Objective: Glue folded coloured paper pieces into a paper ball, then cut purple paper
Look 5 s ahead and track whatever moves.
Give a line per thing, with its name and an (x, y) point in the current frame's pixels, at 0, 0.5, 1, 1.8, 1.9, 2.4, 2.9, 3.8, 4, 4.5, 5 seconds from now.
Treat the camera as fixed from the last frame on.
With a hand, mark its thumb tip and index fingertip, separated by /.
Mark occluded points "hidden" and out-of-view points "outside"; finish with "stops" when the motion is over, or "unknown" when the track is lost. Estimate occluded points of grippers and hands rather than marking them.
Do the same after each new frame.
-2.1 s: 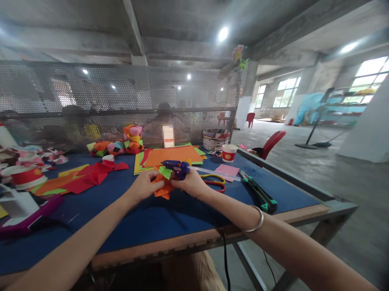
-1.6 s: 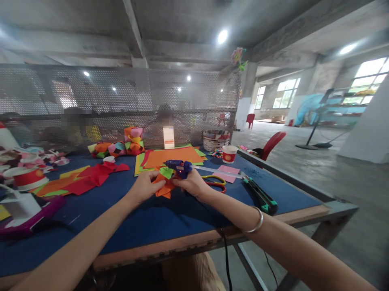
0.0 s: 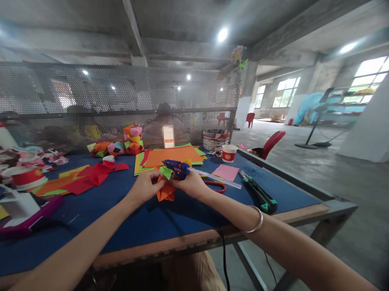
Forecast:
orange, green and yellow partial paper ball: (166, 184) (164, 185) (160, 176) (164, 178) (164, 177) (164, 180) (158, 176) (157, 177) (158, 177) (157, 175) (156, 173)
left hand: (166, 182)/(168, 184) (168, 188)/(170, 182) (169, 173)/(163, 170) (162, 177)/(165, 172) (163, 177)/(165, 173) (170, 179)/(169, 179) (162, 172)/(157, 172) (165, 174)/(157, 172) (163, 172)/(157, 171) stops
right hand: (170, 181)/(167, 177) (167, 179)/(168, 178) (162, 182)/(163, 168) (170, 181)/(169, 175) (172, 180)/(171, 175) (171, 177)/(170, 174) (167, 176)/(165, 174) stops

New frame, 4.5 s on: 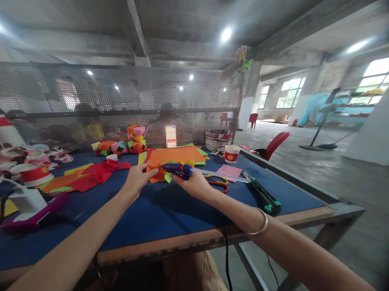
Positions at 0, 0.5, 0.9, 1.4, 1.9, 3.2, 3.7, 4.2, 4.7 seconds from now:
orange, green and yellow partial paper ball: (160, 174) (160, 172) (167, 182) stops
left hand: (166, 170)/(158, 169) (165, 169)/(158, 168) (176, 183)/(173, 181) (175, 187)/(172, 184) (174, 184)/(172, 182) (170, 183)/(171, 181) (171, 181)/(171, 180) (173, 182)/(173, 180) (169, 180)/(170, 183)

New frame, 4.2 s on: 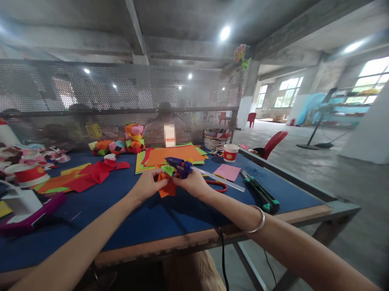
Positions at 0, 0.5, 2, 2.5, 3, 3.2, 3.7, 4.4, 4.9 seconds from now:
orange, green and yellow partial paper ball: (167, 181) (166, 182) (164, 177) (169, 181) (161, 174) stops
left hand: (172, 182)/(172, 180) (167, 179)/(168, 182) (166, 175)/(162, 174) (174, 183)/(173, 182) (166, 173)/(162, 172) (164, 172)/(160, 174) (161, 169)/(159, 170) (164, 169)/(161, 173) (165, 171)/(162, 172)
right hand: (173, 179)/(170, 174) (172, 181)/(167, 174) (167, 179)/(167, 165) (175, 177)/(172, 171) (172, 170)/(170, 168) (171, 175)/(170, 175) (173, 175)/(174, 177) stops

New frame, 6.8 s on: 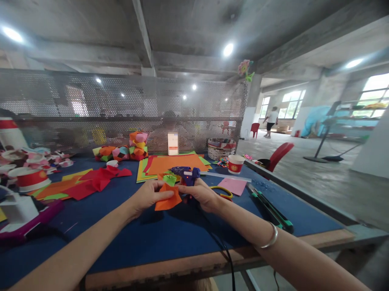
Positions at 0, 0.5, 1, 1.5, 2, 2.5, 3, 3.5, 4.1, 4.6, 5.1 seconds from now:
left hand: (179, 195)/(176, 194) (179, 199)/(176, 196) (179, 200)/(174, 198) (176, 196)/(174, 194) (176, 197)/(172, 195) (175, 194)/(173, 192) (176, 199)/(173, 196) (174, 199)/(173, 198) (175, 195)/(172, 199) (173, 191)/(168, 196) (167, 198)/(173, 198)

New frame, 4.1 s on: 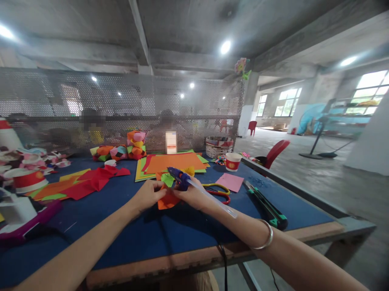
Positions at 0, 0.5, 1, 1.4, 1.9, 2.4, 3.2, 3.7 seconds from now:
blue hot glue gun: (180, 178) (181, 177) (179, 179) (180, 178) (178, 180) (184, 176) (193, 165) (195, 164)
orange, green and yellow partial paper ball: (168, 191) (168, 191) (167, 193) (167, 193) (166, 195) (165, 184) (166, 179) (172, 178)
left hand: (173, 193)/(170, 197) (172, 189)/(167, 194) (166, 196)/(171, 196) (170, 193)/(171, 194) (163, 195)/(168, 197) (163, 178)/(162, 180) (158, 177)/(158, 175) (165, 171)/(161, 167)
right hand: (171, 192)/(172, 186) (173, 192)/(168, 179) (175, 193)/(174, 187) (176, 193)/(176, 188) (173, 195)/(171, 189) (168, 182)/(169, 180) (182, 169)/(183, 175) (183, 168)/(185, 172)

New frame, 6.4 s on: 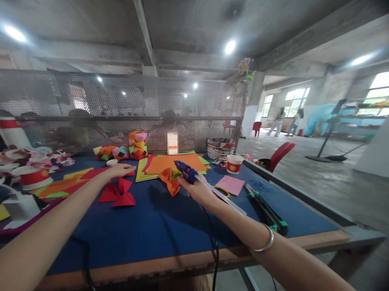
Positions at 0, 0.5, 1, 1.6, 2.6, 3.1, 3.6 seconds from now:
folded red paper piece: (125, 184) (127, 185) (132, 180) (175, 188) (167, 186) (171, 190) (168, 193)
left hand: (141, 169)/(133, 171) (130, 179)/(127, 179) (138, 177)/(131, 180) (161, 180)/(158, 178) (167, 185)/(169, 178) (172, 186)/(176, 186) (177, 191)/(177, 187)
right hand: (177, 178)/(179, 179) (177, 178)/(178, 178) (175, 178)/(177, 173) (175, 186)/(177, 165) (169, 186)/(173, 170) (172, 188)/(173, 173) unknown

